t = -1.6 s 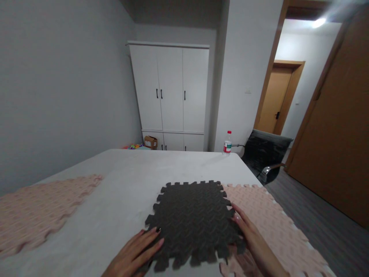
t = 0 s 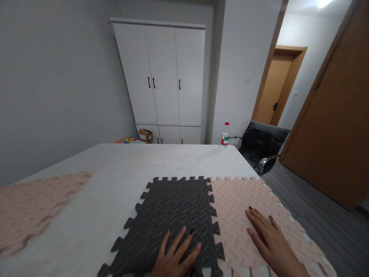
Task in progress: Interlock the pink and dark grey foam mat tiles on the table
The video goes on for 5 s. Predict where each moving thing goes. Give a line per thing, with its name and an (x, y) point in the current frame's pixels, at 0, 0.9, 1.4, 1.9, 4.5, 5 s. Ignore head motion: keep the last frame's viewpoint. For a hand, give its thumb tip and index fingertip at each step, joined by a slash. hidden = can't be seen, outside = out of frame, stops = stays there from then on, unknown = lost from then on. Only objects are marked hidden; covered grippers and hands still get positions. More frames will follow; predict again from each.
dark grey foam mat tile: (172, 219) (172, 217) (170, 219) (170, 219) (175, 210) (175, 210)
pink foam mat tile: (30, 205) (30, 205) (30, 205) (30, 205) (236, 162) (231, 161)
left hand: (184, 258)/(200, 247) (206, 244)/(217, 224) (206, 246)/(216, 225) (211, 251)/(219, 231) (216, 174)/(213, 172) (217, 174)/(214, 170)
right hand: (251, 232)/(246, 213) (250, 231)/(246, 213) (205, 190)/(206, 177) (199, 190)/(205, 179) (259, 166)/(258, 169) (253, 171)/(252, 169)

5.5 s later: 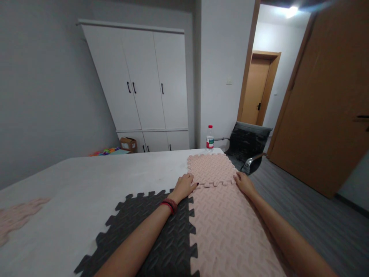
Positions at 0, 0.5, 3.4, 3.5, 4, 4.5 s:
pink foam mat tile: (13, 218) (13, 218) (67, 177) (119, 163) (162, 175) (161, 174)
left hand: (197, 184)/(194, 180) (203, 190)/(207, 184) (37, 210)/(36, 211) (72, 200)/(73, 201) (135, 193)/(132, 191) (135, 194)/(131, 191)
right hand: (236, 176)/(236, 173) (232, 175)/(233, 172) (190, 172)/(188, 171) (185, 167)/(183, 167) (182, 182)/(185, 176) (180, 183)/(182, 181)

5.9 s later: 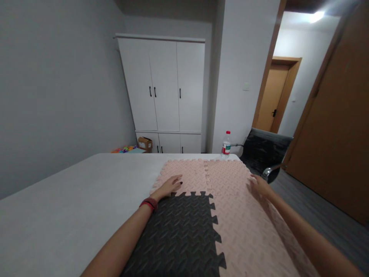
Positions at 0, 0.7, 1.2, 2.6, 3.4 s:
pink foam mat tile: (253, 229) (248, 227) (244, 220) stops
left hand: (180, 185)/(179, 178) (172, 180)/(169, 176) (208, 171)/(207, 165) (209, 184)/(213, 178) (211, 189)/(215, 183)
right hand: (251, 179)/(250, 176) (260, 185)/(258, 188) stops

